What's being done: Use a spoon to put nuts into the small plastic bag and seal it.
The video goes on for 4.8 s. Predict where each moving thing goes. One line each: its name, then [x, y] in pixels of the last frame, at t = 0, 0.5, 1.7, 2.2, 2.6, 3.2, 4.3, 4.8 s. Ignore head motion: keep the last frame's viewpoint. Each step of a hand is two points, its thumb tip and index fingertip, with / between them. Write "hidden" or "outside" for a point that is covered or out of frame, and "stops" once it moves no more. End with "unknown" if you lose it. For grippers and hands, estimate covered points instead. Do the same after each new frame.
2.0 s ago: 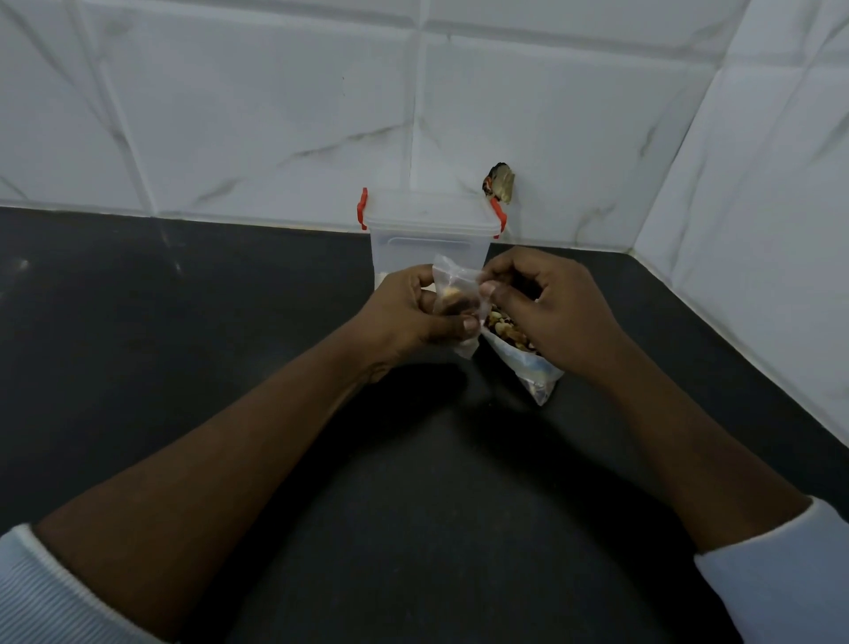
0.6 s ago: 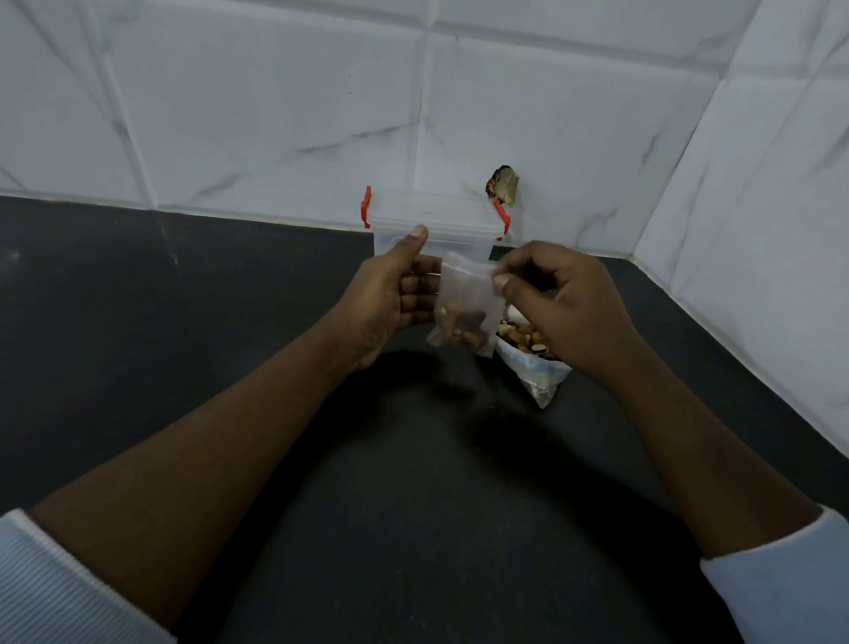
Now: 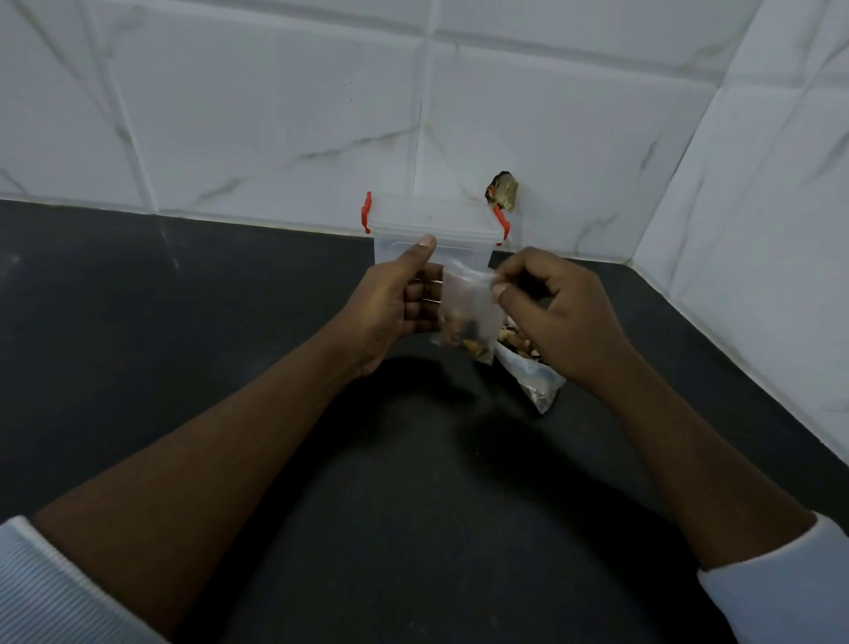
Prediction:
small clear zip bag filled with nuts: [468, 312] [482, 288] [482, 285] [480, 302] [482, 298] [487, 294] [478, 308] [477, 310]
left hand: [430, 242]/[456, 281] [477, 306]/[480, 293] [458, 279]/[476, 276] [465, 270]/[475, 286] [457, 267]/[472, 278] [455, 266]/[464, 274] [460, 284]/[458, 293] [450, 278]/[449, 295]
right hand: [498, 291]/[491, 294] [508, 267]/[507, 252] [504, 273]/[494, 272] [501, 279]/[493, 287] [511, 272]/[501, 281] [513, 268]/[511, 278] [492, 283]/[487, 283] [498, 286]/[495, 292]

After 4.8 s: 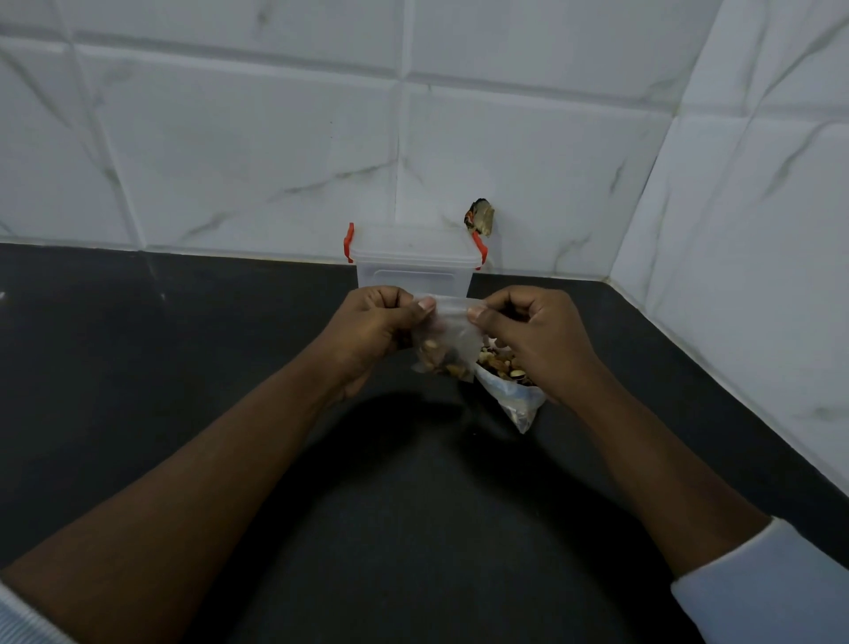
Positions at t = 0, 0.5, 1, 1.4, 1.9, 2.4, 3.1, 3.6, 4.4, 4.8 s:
small clear zip bag filled with nuts: [448, 337] [366, 314] [306, 327] [308, 331] [297, 339] stops
small clear zip bag: hidden hidden hidden hidden hidden [409, 322] [454, 303] [457, 304] [446, 337] [445, 334]
left hand: [427, 306]/[427, 322] [353, 289]/[358, 301] [297, 300]/[289, 302] [299, 306]/[280, 297] [373, 331]/[378, 312] [378, 307]/[385, 304] [407, 286]/[416, 274] [394, 275]/[382, 243] [443, 308]/[436, 293] [445, 309]/[439, 295]
right hand: [474, 311]/[471, 317] [472, 308]/[465, 271] [461, 325]/[447, 301] [460, 330]/[445, 310] [463, 326]/[449, 314] [465, 325]/[456, 283] [485, 303]/[476, 301] [487, 311]/[479, 306] [455, 317]/[449, 302] [463, 316]/[459, 299]

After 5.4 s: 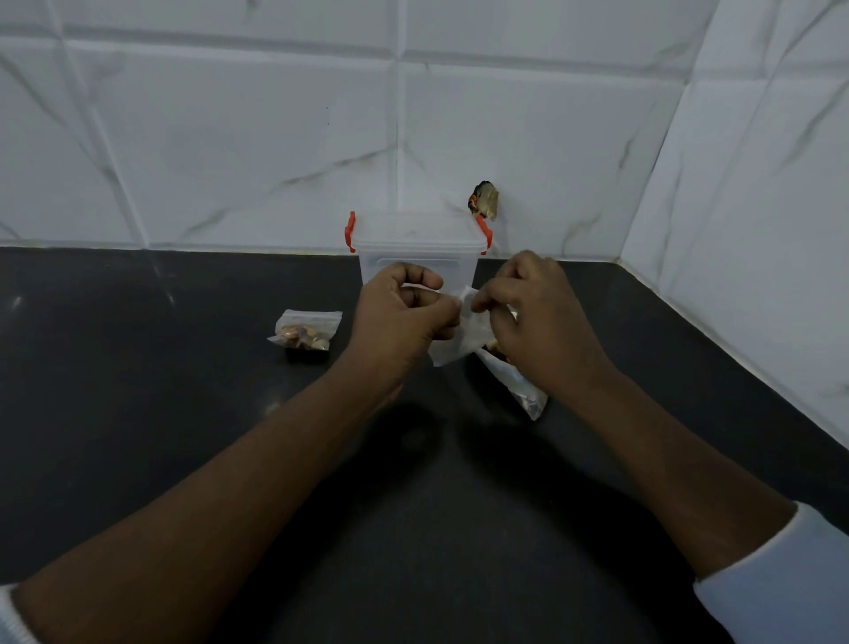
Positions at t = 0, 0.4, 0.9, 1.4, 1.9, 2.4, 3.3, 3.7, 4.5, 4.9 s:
small clear zip bag: [464, 331] [465, 333] [466, 339] [460, 317] [463, 329] [447, 302] [447, 301] [459, 285] [461, 287] [451, 301]
left hand: [451, 312]/[437, 291] [461, 306]/[449, 284] [465, 311]/[449, 286] [484, 343]/[472, 277] [480, 342]/[466, 302] [412, 283]/[411, 270] [403, 277]/[416, 279] [415, 298]/[401, 278] [413, 297]/[416, 283] [408, 278]/[405, 274]
right hand: [498, 307]/[477, 309] [481, 302]/[465, 300] [485, 304]/[474, 311] [484, 314]/[469, 306] [466, 321]/[453, 316] [471, 314]/[471, 295] [473, 307]/[473, 295] [486, 293]/[489, 287] [488, 297]/[496, 288] [480, 311]/[486, 298]

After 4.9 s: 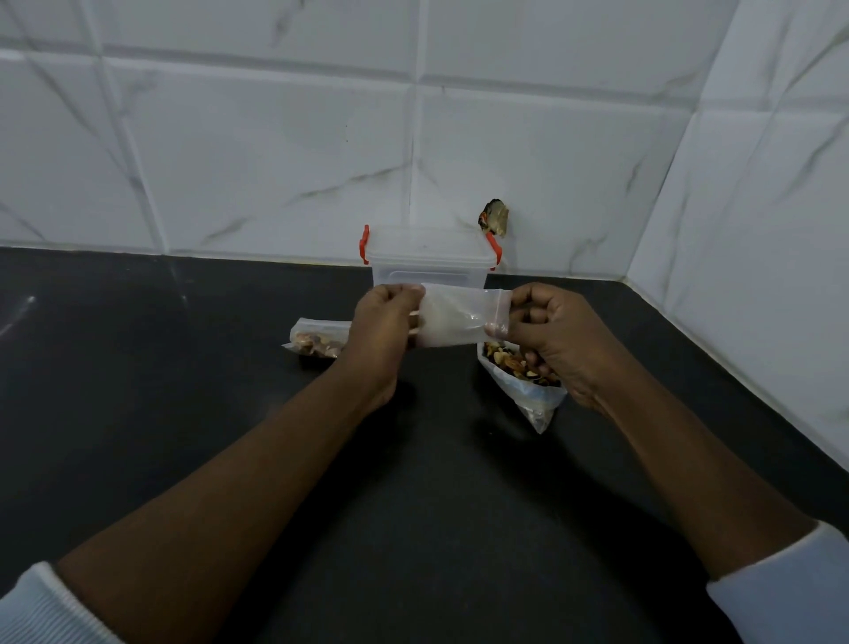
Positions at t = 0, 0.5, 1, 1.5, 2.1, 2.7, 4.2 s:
small clear zip bag: [462, 315] [470, 334] [457, 328] [462, 301] [456, 307] [459, 309] [464, 331]
small white plastic spoon: [519, 341] [519, 341] [519, 341] [524, 327] [505, 328] [505, 329] [490, 312]
left hand: [421, 291]/[418, 287] [484, 339]/[478, 300] [480, 336]/[464, 305] [488, 318]/[466, 288] [484, 325]/[461, 295] [484, 323]/[465, 296] [494, 343]/[472, 309]
right hand: [490, 325]/[496, 313] [476, 328]/[473, 326] [526, 288]/[515, 278] [557, 331]/[545, 327] [534, 338]/[523, 339] [530, 335]/[517, 336] [530, 307]/[515, 310]

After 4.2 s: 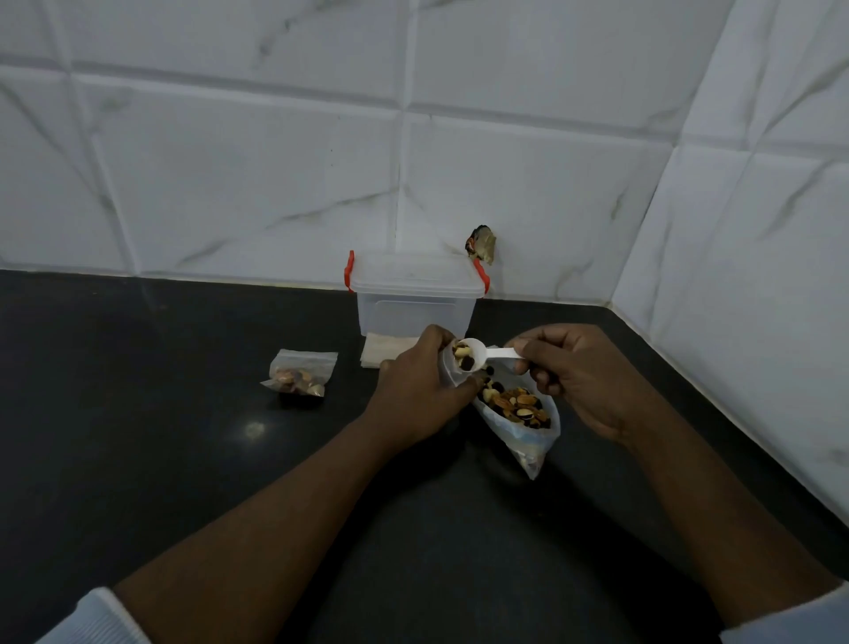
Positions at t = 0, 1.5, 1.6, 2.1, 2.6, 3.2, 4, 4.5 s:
small white plastic spoon: [482, 353] [511, 376] [507, 374] [519, 363] [466, 353] [518, 371] [519, 370] [512, 358]
right hand: [521, 344]/[506, 347] [539, 362]/[526, 371] [535, 363]/[523, 374] [553, 359]/[541, 367] [505, 366]/[490, 357] [546, 367]/[534, 366] [545, 366]/[535, 366] [541, 356]/[527, 355]

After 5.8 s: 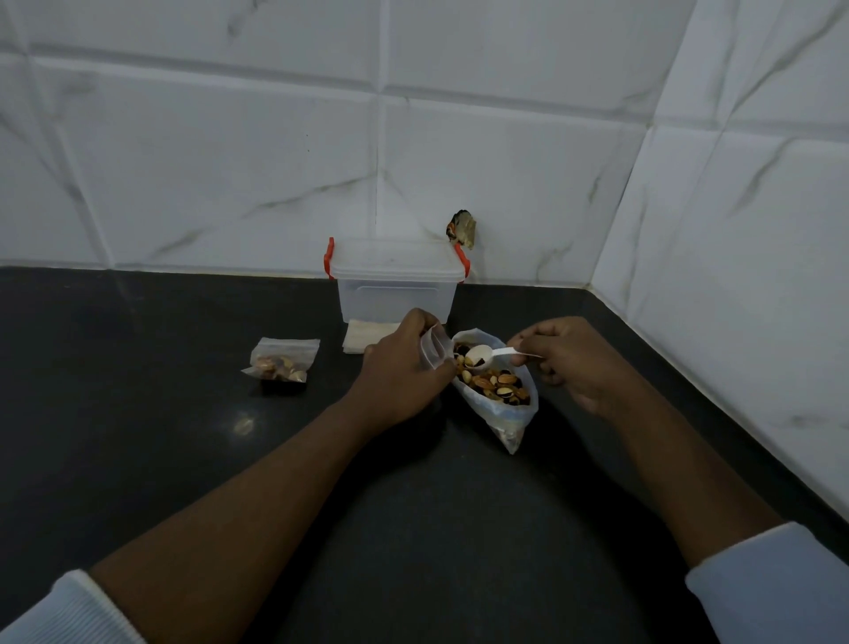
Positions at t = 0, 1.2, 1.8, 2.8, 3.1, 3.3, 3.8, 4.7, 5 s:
small white plastic spoon: [490, 355] [481, 355] [485, 343] [486, 357] [489, 353] [489, 343] [445, 340] [485, 353] [491, 350]
right hand: [520, 348]/[509, 352] [512, 356]/[497, 350] [515, 341]/[500, 338] [513, 344]/[499, 351] [518, 351]/[505, 353] [521, 345]/[507, 345] [486, 352]/[469, 341] [508, 353]/[496, 349] [511, 348]/[498, 347]

